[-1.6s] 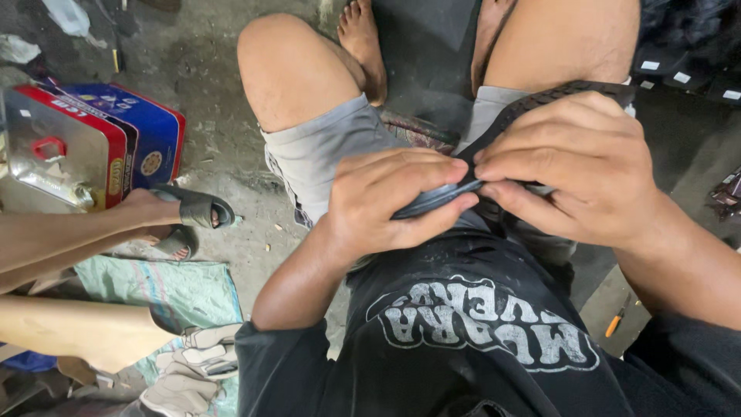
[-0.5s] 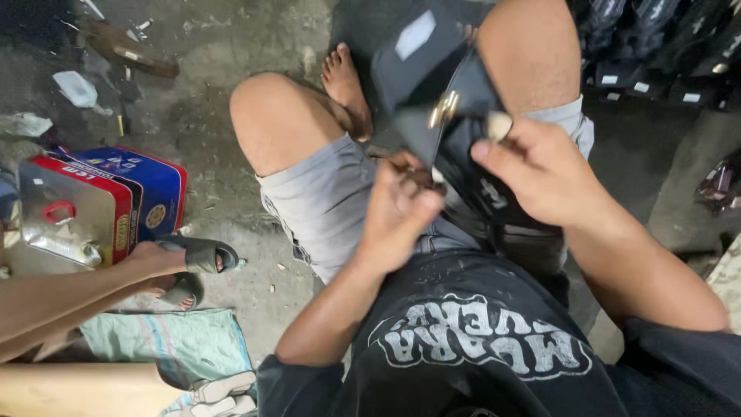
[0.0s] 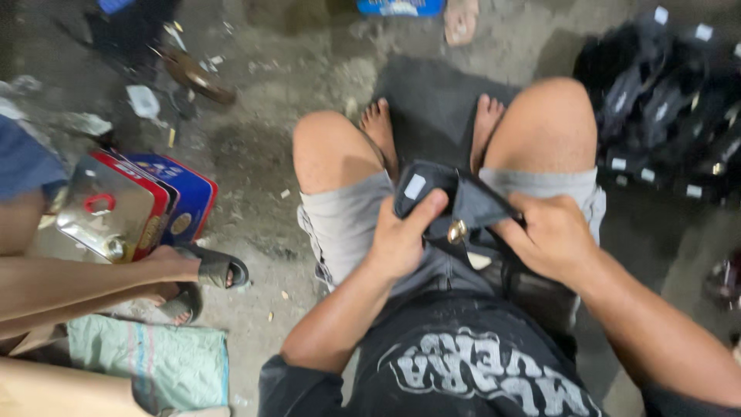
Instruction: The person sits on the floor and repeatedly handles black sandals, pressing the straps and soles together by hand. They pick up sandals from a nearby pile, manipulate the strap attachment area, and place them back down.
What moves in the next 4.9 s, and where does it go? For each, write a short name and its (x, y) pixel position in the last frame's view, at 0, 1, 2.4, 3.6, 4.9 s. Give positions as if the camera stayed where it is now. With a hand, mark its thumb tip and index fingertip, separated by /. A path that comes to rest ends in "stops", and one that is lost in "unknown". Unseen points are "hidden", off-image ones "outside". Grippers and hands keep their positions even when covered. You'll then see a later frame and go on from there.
black sandal with gold ornament: (461, 214) (399, 8) (420, 234) (430, 253) (448, 245)
black-handled hammer: (527, 281) (527, 281) (551, 262) (506, 289) (557, 271)
left hand: (440, 199)/(448, 192) (325, 40)/(343, 33) (442, 255)/(411, 170) (435, 273)/(433, 203) (460, 273)/(458, 217)
right hand: (493, 220)/(501, 207) (486, 75)/(467, 79) (541, 275)/(534, 244) (463, 292)/(464, 278) (506, 287)/(497, 270)

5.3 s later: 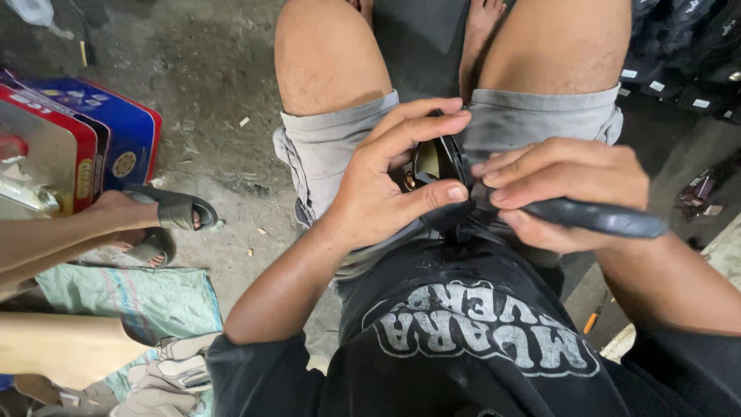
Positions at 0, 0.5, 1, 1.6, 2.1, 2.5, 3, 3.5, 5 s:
black sandal with gold ornament: (442, 171) (455, 190) (465, 175) (466, 210) (455, 216) (452, 205) (451, 211) (459, 198) (440, 180)
black-handled hammer: (562, 211) (597, 208) (600, 233) (580, 252) (557, 262) (554, 264) (553, 251) (536, 205) (542, 259)
left hand: (464, 195)/(462, 133) (481, 213)/(487, 164) (490, 235)/(506, 120) (483, 254)/(504, 176) (473, 255)/(492, 191) (470, 264)/(494, 217) (467, 260)/(491, 229) (489, 253)/(476, 138) (461, 253)/(453, 165)
right hand: (504, 206)/(508, 192) (538, 216)/(538, 202) (548, 238)/(551, 224) (528, 259)/(528, 245) (511, 265)/(512, 253) (506, 265)/(507, 255) (510, 259)/(509, 245) (497, 236)/(481, 209) (490, 253)/(492, 235)

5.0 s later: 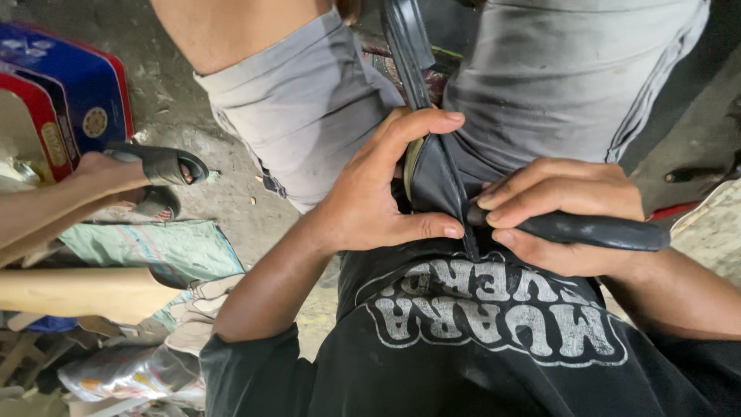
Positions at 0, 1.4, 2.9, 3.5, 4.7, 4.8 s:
black sandal with gold ornament: (431, 145) (482, 180) (505, 62) (524, 58) (569, 77) (603, 89)
black-handled hammer: (562, 227) (621, 213) (520, 166) stops
left hand: (458, 232)/(446, 125) (467, 234)/(478, 122) (475, 71)/(482, 49) (476, 72)/(478, 43) (432, 42)/outside outside
right hand: (494, 231)/(496, 212) (546, 248)/(538, 234) (561, 73)/(593, 65) (678, 18)/(658, 23) (697, 42)/(669, 75) (714, 66)/(686, 89)

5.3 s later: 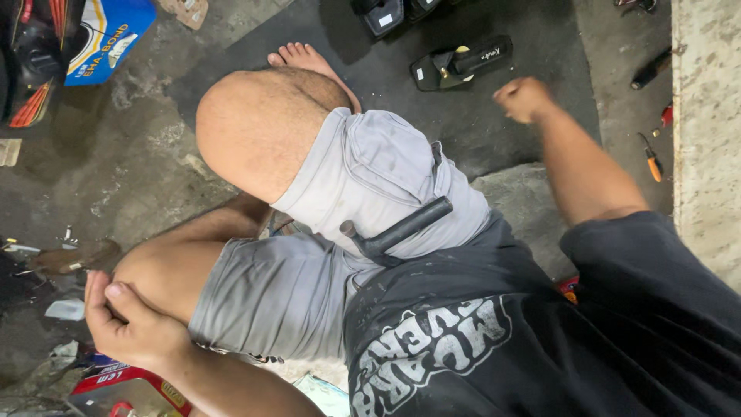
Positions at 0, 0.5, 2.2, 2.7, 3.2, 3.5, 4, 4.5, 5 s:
black rubber sole: hidden hidden hidden (28, 69) (33, 100) (33, 91) (39, 84) outside outside
left hand: (117, 290)/(103, 279) (117, 290)/(111, 278) (55, 262)/(5, 264) (65, 138)/outside (47, 145)/outside (18, 146)/outside (45, 138)/outside outside outside
right hand: (493, 90)/(496, 95) (460, 47)/(463, 59) unknown

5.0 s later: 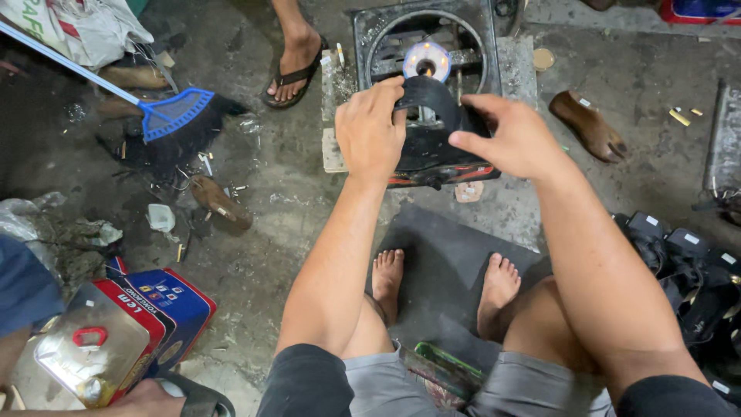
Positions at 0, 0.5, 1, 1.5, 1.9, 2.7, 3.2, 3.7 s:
black rubber sole: (431, 95) (446, 44) (452, 99) (446, 63) (428, 58) (557, 356) (491, 341) (555, 345)
left hand: (400, 108)/(399, 87) (392, 115)/(376, 84) (427, 162)/(412, 133) (413, 111)/(398, 109) (390, 106)/(374, 108) (491, 285)/(496, 283) (455, 276)/(455, 276) (484, 242)/(486, 238)
right hand: (456, 139)/(468, 93) (461, 89)/(487, 50) (488, 132)/(492, 78) (499, 104)/(515, 54) (506, 102)/(520, 62) outside unknown

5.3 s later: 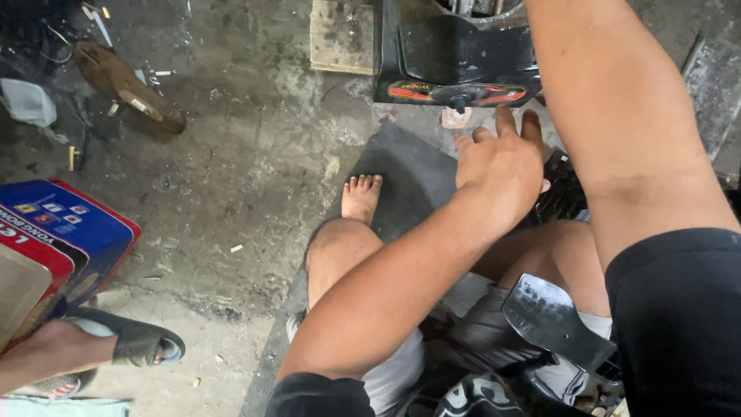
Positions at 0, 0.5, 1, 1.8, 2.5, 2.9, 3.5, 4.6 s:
black rubber sole: (562, 328) (562, 328) (562, 328) (540, 287) (573, 298) (591, 305) (548, 316) outside
sandal upper with tan underside: hidden hidden (630, 95) (489, 371) (495, 408) (506, 402) (512, 404) outside
left hand: (540, 188)/(521, 114) (531, 186)/(510, 113) (590, 79)/(481, 13) (478, 338)/(483, 293) (507, 385)/(499, 341) (504, 371)/(512, 335) (490, 366)/(524, 350) outside/(530, 416)

